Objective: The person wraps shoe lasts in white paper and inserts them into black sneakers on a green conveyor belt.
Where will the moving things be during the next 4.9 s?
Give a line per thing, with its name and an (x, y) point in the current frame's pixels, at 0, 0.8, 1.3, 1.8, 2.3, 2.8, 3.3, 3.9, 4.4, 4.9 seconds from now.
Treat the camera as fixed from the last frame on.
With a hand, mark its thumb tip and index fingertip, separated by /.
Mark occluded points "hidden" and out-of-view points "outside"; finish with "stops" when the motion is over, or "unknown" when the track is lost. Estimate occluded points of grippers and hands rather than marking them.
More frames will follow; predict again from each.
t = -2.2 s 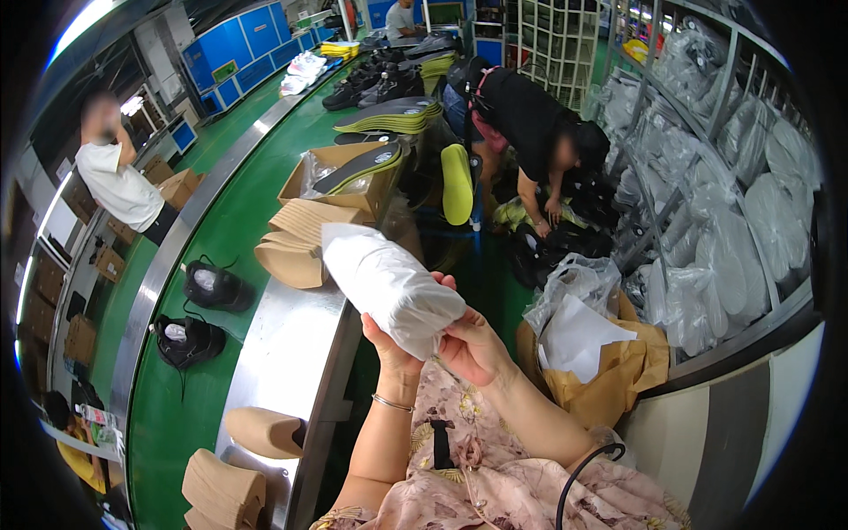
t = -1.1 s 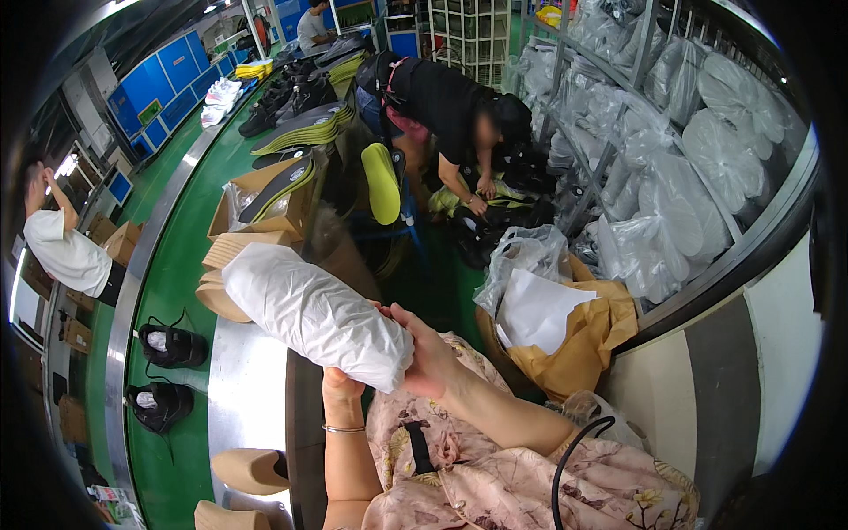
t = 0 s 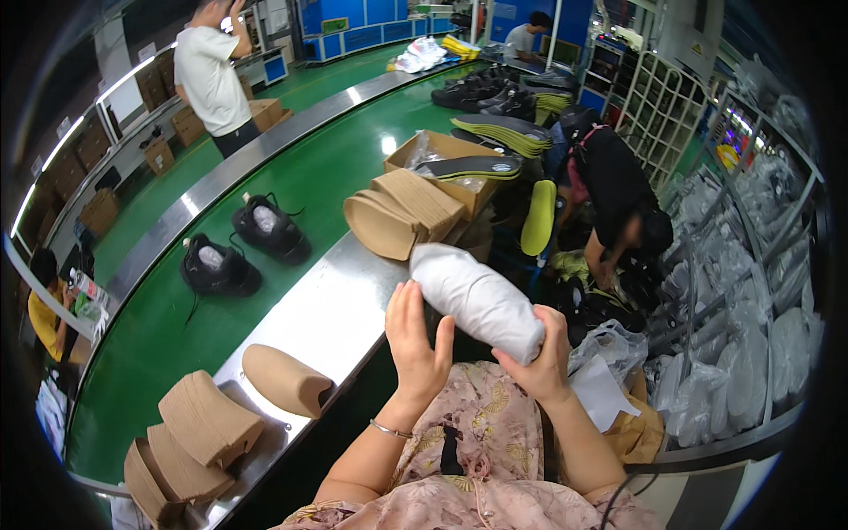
shoe form wrapped in white paper: (477, 302) (357, 269) stops
brown cardboard shoe form: (286, 380) (286, 380) (279, 376) (375, 348) (509, 363) (503, 362) (508, 342) (467, 307) (427, 320) (425, 320)
white tissue paper sheet: hidden hidden hidden hidden (608, 391) (592, 412) (619, 344) (524, 328) (475, 366) (486, 354)
left hand: (452, 317)/(419, 285) (384, 305)/(353, 290) (275, 393)/(252, 387) (338, 360)/(350, 351) (484, 356)/(491, 354) (487, 350)/(491, 351) (497, 335)/(495, 338) (467, 337)/(469, 335) (442, 348)/(441, 347) (432, 349)/(435, 344)
right hand: (500, 353)/(537, 313) (378, 303)/(408, 270) (313, 410)/(316, 363) (407, 386)/(418, 350) (573, 389)/(576, 382) (574, 386)/(575, 397) (591, 380)/(594, 365) (483, 407)/(484, 387) unknown

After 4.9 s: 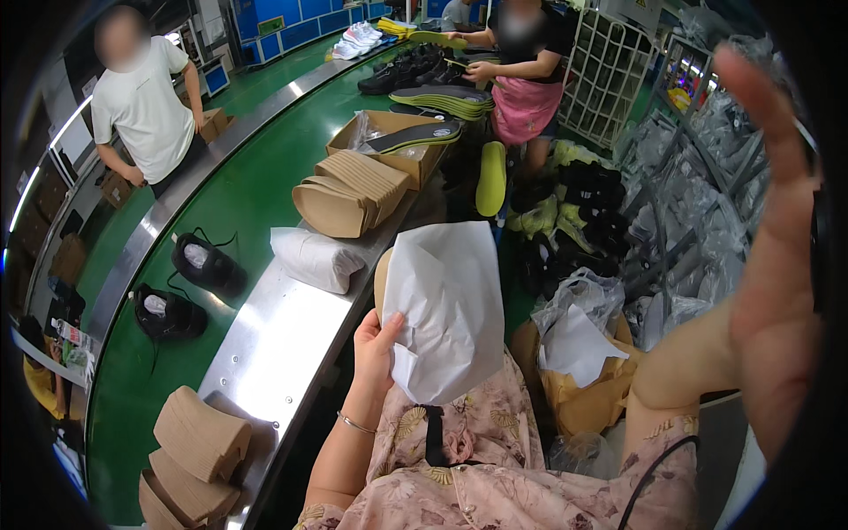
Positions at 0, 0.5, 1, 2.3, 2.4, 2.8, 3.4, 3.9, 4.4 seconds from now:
brown cardboard shoe form: (384, 289) (411, 304) (410, 311) (433, 304) (440, 304) (447, 311) (446, 291) (433, 311) (427, 317)
white tissue paper sheet: (447, 310) (441, 338) (430, 338) (495, 316) (500, 315) (470, 329) (474, 309) (438, 316) (435, 322)
left hand: (397, 317)/(400, 312) (401, 315)/(411, 313) (384, 316)/(412, 314) (436, 302)/(420, 281) (445, 296)/(435, 275) (394, 275)/(395, 274) (432, 294)/(418, 283) (401, 300)/(412, 285) (387, 317)/(417, 288)

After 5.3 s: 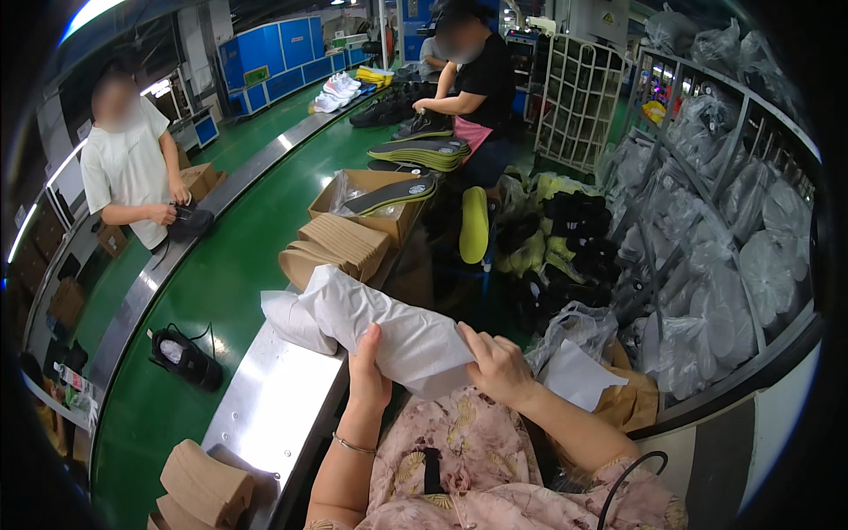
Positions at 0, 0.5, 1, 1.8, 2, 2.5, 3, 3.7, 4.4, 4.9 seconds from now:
brown cardboard shoe form: (387, 331) (362, 316) (340, 316) (310, 297) (326, 255) (312, 206) (297, 200) (263, 175) (211, 268) (220, 302)
white tissue paper sheet: (392, 334) (369, 320) (352, 332) hidden hidden hidden hidden hidden hidden hidden
left hand: (372, 326)/(388, 313) (355, 319)/(369, 306) (321, 338)/(342, 310) (308, 352)/(338, 311) (314, 347)/(347, 302) (284, 299)/(306, 282) (279, 303)/(292, 304) (277, 320)/(295, 292) (266, 357)/(286, 326) (277, 351)/(300, 330)
right hand: (470, 362)/(466, 323) (418, 375)/(443, 301) (412, 352)/(412, 346) (398, 353)/(390, 325) (412, 342)/(383, 321) (434, 182)/(430, 150) (435, 149)/(436, 133) (372, 285)/(335, 291) (358, 342)/(324, 346) (369, 364)/(372, 339)

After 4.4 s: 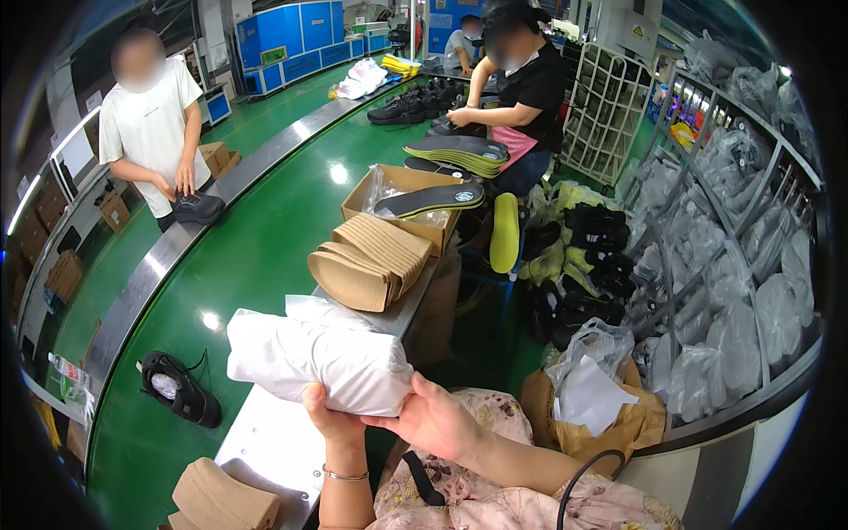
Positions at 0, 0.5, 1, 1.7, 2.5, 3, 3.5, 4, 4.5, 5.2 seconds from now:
brown cardboard shoe form: (319, 363) (325, 358) (367, 353) (344, 414) (310, 378) (386, 327) (315, 370) (324, 366) stops
stack of brown cardboard shoe forms: (223, 497) (223, 497) (223, 497) (223, 497) (223, 497) (223, 497) (223, 497) (223, 497) (223, 497) (242, 474)
stack of brown cardboard shoe forms: outside outside outside outside outside outside outside outside outside (234, 517)
left hand: (307, 386)/(325, 346) (317, 376)/(338, 348) (310, 389)/(276, 372) (279, 379)/(306, 363) (261, 373)/(250, 365) (333, 324)/(313, 312) (261, 399)/(246, 389) (332, 391)/(300, 378) outside (216, 519)/(227, 517)
right hand: (420, 374)/(376, 374) (422, 391)/(420, 361) (407, 406)/(433, 356) (371, 451)/(394, 397) (337, 409)/(355, 359) (396, 368)/(442, 311) (337, 402)/(354, 358) (364, 406)/(368, 363) unknown

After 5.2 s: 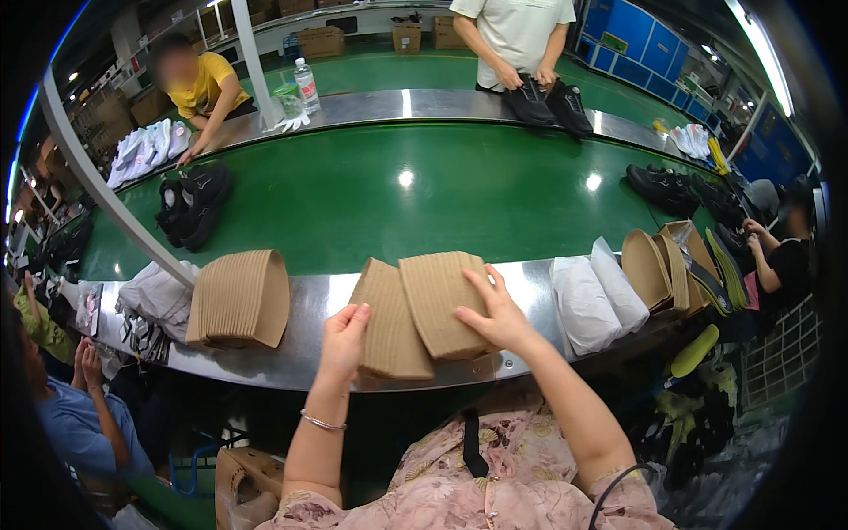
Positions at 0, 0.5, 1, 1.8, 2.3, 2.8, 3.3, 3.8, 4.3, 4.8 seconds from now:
stack of brown cardboard shoe forms: (448, 303) (473, 302) (497, 323) stops
stack of brown cardboard shoe forms: (388, 322) (397, 307) (419, 308) (431, 303) stops
brown cardboard shoe form: hidden hidden hidden (342, 318) (537, 363) (613, 425) (602, 422) (636, 396) (665, 380) (652, 359)
white tissue paper sheet: hidden hidden hidden hidden hidden (615, 517) (576, 525) (654, 459) (678, 428) (644, 410)
left hand: (364, 306)/(374, 315) (365, 305)/(376, 315) (369, 292)/(387, 293) (311, 312)/(324, 316) (480, 347)/(492, 330) (611, 408)/(606, 418) (604, 402)/(601, 410) (633, 388)/(629, 393) (647, 390)/(643, 398) (625, 383)/(631, 383)
right hand: (456, 313)/(467, 271) (487, 318)/(496, 276) (387, 310)/(384, 273) (393, 299)/(394, 269) (540, 411)/(571, 320) (629, 484)/(628, 486) (598, 499)/(599, 509) (640, 462)/(640, 450) (660, 410)/(672, 397) (629, 388)/(678, 358)

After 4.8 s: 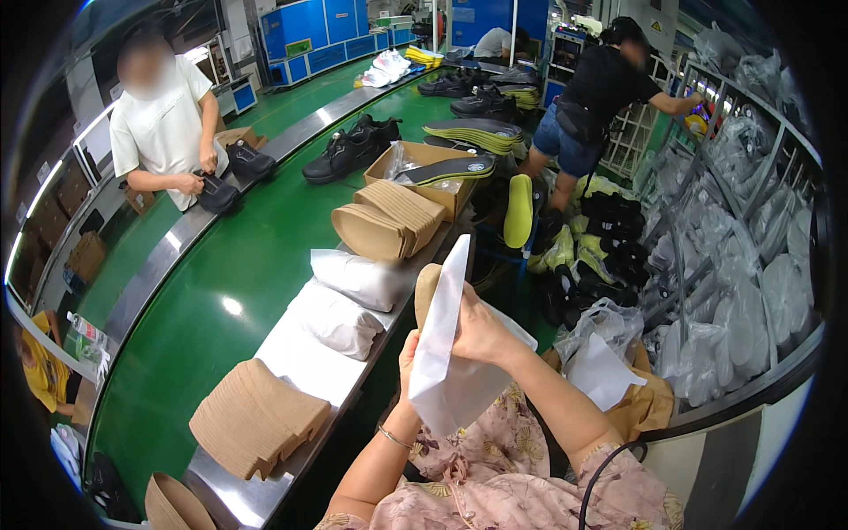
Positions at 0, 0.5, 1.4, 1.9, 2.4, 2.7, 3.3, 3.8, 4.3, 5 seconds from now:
brown cardboard shoe form: (428, 298) (409, 302) (419, 274) (407, 301) (401, 304) (397, 310) (396, 301) (390, 318) (381, 306) (396, 303)
white tissue paper sheet: (457, 347) (455, 347) (453, 299) (415, 318) (413, 325) (407, 321) (400, 304) (391, 320) (376, 310) (392, 306)
left hand: (428, 337)/(435, 331) (396, 331)/(400, 313) (411, 329)/(414, 308) (389, 324)/(405, 305) (382, 319)/(410, 301) (380, 305)/(407, 295) (368, 311)/(409, 289) (405, 346)/(391, 309) (360, 332)/(346, 303) (292, 269)/(310, 283)
right hand: (432, 340)/(451, 271) (436, 344)/(426, 287) (415, 307)/(411, 244) (454, 305)/(440, 305) (445, 302)/(442, 300) (457, 346)/(446, 320) (447, 329)/(452, 324) (458, 317)/(431, 309) (407, 355)/(443, 299) (435, 344)/(457, 296)

